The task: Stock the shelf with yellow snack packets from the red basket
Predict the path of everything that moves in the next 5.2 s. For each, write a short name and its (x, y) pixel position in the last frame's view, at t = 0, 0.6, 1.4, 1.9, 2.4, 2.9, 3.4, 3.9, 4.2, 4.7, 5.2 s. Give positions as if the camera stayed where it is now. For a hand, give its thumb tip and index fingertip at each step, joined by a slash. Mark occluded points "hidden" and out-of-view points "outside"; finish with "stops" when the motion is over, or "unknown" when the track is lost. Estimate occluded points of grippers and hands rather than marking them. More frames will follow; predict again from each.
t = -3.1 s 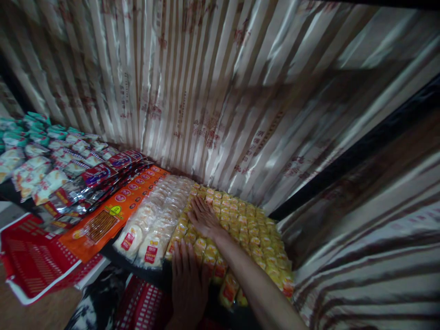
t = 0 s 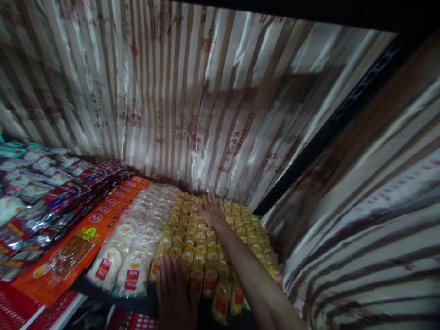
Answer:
yellow snack packet with red label: (221, 301) (218, 307) (220, 288) (220, 288) (221, 290) (221, 292) (220, 282) (220, 286) (220, 285) (220, 285) (221, 290)
left hand: (190, 278)/(176, 263) (191, 283)/(177, 264) (212, 320)/(219, 301) (218, 315)/(225, 301) (218, 316)/(224, 299) (218, 309)/(215, 281) (215, 321)/(223, 305) (213, 320)/(222, 303) (212, 322)/(223, 305) outside/(236, 314) (203, 308)/(213, 287)
right hand: (196, 203)/(203, 196) (220, 264)/(222, 253) (229, 312)/(223, 300) (238, 312)/(242, 290) (234, 313)/(239, 292) (228, 312)/(235, 293) (229, 307)/(228, 296) (242, 313)/(236, 294) (243, 317)/(237, 295) (254, 325)/(251, 299) (223, 325)/(216, 299)

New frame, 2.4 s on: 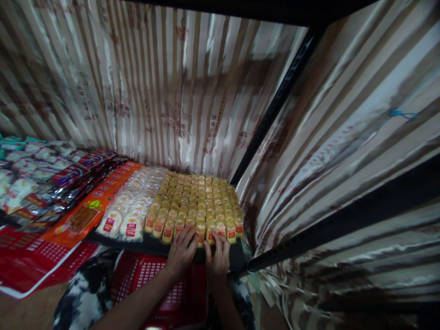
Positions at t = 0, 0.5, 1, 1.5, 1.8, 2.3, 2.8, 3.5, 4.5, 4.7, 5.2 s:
left hand: (196, 244)/(200, 235) (196, 241)/(194, 225) (195, 250)/(201, 240) (194, 250)/(201, 240) (193, 251)/(201, 241) (204, 254)/(210, 244) (184, 239)/(192, 227) (174, 245)/(181, 233) (162, 252)/(169, 238) (164, 250)/(172, 235) (161, 236)/(164, 220)
right hand: (207, 242)/(213, 232) (202, 241)/(210, 232) (204, 239)/(205, 236) (212, 242)/(210, 233) (213, 244)/(211, 233) (220, 248)/(220, 234) (199, 249)/(195, 237) (189, 248)/(186, 234) (183, 246)/(181, 232) stops

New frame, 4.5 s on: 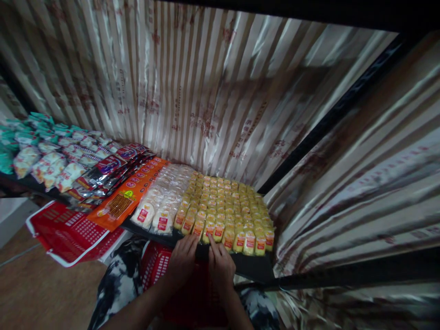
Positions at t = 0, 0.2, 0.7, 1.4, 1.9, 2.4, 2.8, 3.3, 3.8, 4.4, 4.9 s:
left hand: (191, 252)/(198, 239) (193, 250)/(200, 237) (192, 236)/(195, 221) (192, 235)/(192, 219) (174, 236)/(172, 218) (163, 237)/(164, 219) (149, 229)/(152, 214) (139, 220)/(144, 207) (136, 217)/(138, 205) (135, 218)/(139, 211) (144, 227)/(151, 222)
right hand: (212, 249)/(210, 235) (212, 249)/(210, 235) (211, 249)/(210, 235) (212, 251)/(211, 236) (202, 255)/(198, 242) (187, 268)/(186, 253) (173, 277)/(175, 259) (155, 239)/(155, 222) (156, 236)/(155, 221) (160, 238)/(155, 223) (176, 244)/(174, 229)

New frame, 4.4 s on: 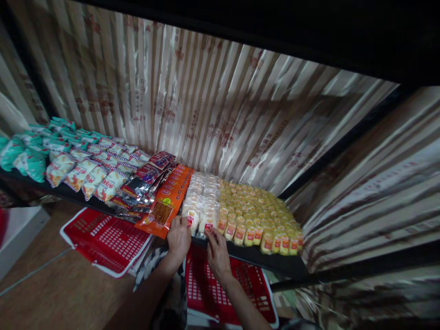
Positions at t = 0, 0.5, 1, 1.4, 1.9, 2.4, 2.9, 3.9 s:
left hand: (186, 226)/(187, 220) (196, 234)/(199, 230) (196, 224)/(189, 213) (195, 222)/(188, 211) (196, 222)/(191, 214) (198, 225)/(196, 219) (191, 229)/(197, 224) (121, 287)/(134, 278)
right hand: (212, 245)/(205, 231) (227, 249)/(222, 235) (223, 246)/(217, 234) (215, 240)/(209, 228) (217, 242)/(210, 229) (216, 238)/(208, 227) (206, 245)/(200, 233) (131, 291)/(140, 273)

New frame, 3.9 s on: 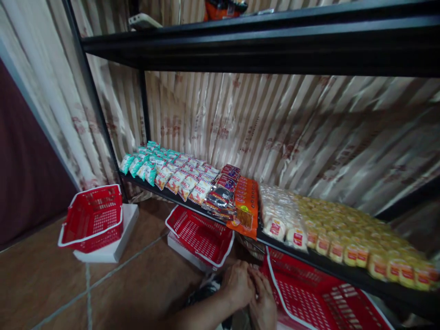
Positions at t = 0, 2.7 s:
left hand: (245, 277)/(250, 274) (141, 208)/(146, 206)
right hand: (249, 284)/(247, 272) (118, 16)/(156, 24)

